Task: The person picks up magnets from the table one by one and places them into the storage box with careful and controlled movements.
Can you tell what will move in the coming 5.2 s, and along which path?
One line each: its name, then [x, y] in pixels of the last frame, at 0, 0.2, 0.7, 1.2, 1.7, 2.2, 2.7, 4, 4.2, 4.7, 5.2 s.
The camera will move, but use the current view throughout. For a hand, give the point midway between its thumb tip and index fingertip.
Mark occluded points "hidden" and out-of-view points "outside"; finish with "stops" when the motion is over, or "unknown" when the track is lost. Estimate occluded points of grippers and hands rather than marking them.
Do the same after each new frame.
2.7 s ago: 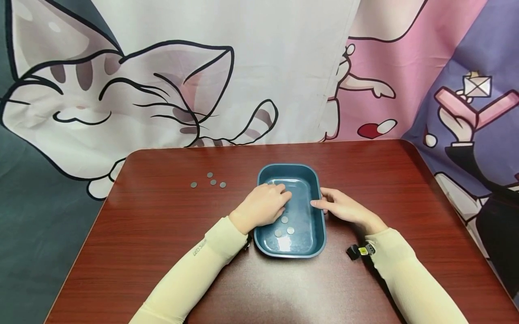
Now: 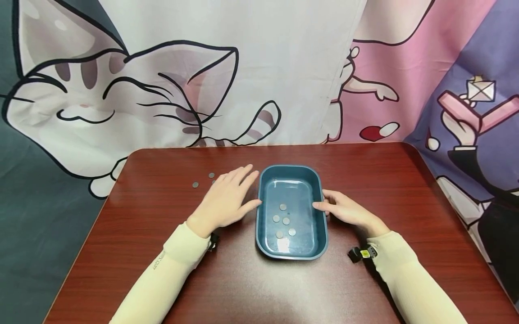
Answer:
left hand: [257, 187] [239, 182] [204, 180] [196, 182] [193, 186] [201, 191] [221, 193] [298, 216] [303, 220] stops

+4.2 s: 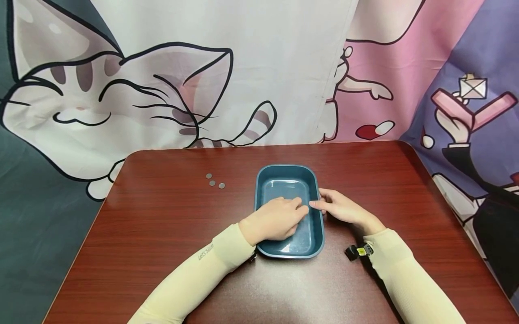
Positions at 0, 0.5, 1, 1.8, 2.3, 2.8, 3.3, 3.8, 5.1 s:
left hand: [299, 219] [299, 220] [299, 221] [294, 221] [279, 209] [263, 195] [239, 184] [227, 189] [223, 196]

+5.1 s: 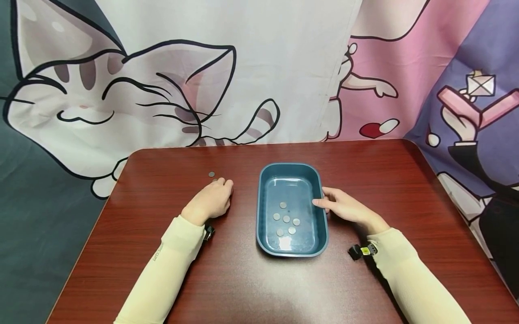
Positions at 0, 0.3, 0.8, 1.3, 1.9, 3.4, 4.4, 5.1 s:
left hand: [226, 195] [231, 199] [235, 197] [252, 196] [280, 203] [285, 192] [284, 196] [281, 196]

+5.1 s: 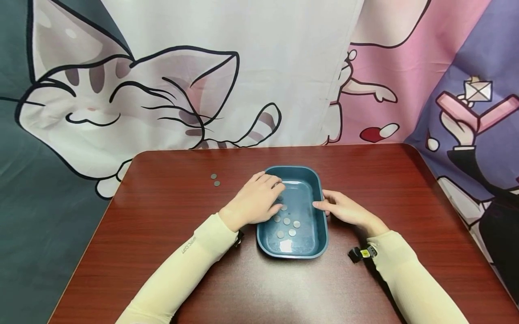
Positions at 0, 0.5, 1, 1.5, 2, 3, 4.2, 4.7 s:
left hand: [282, 198] [264, 184] [234, 183] [220, 189] [216, 193] [216, 198] [253, 192] [277, 195]

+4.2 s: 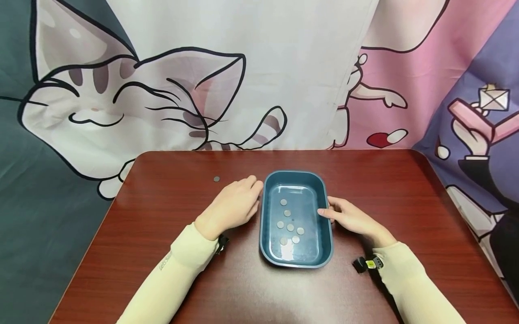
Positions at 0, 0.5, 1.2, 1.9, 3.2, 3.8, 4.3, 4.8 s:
left hand: [257, 197] [281, 201] [283, 208] [286, 208] [276, 202] [251, 182] [231, 174] [222, 180]

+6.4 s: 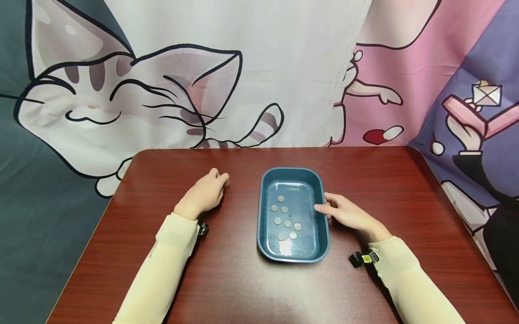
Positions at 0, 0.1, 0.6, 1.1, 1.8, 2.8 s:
left hand: [221, 187] [223, 187] [242, 185] [277, 190] [294, 201] [294, 201]

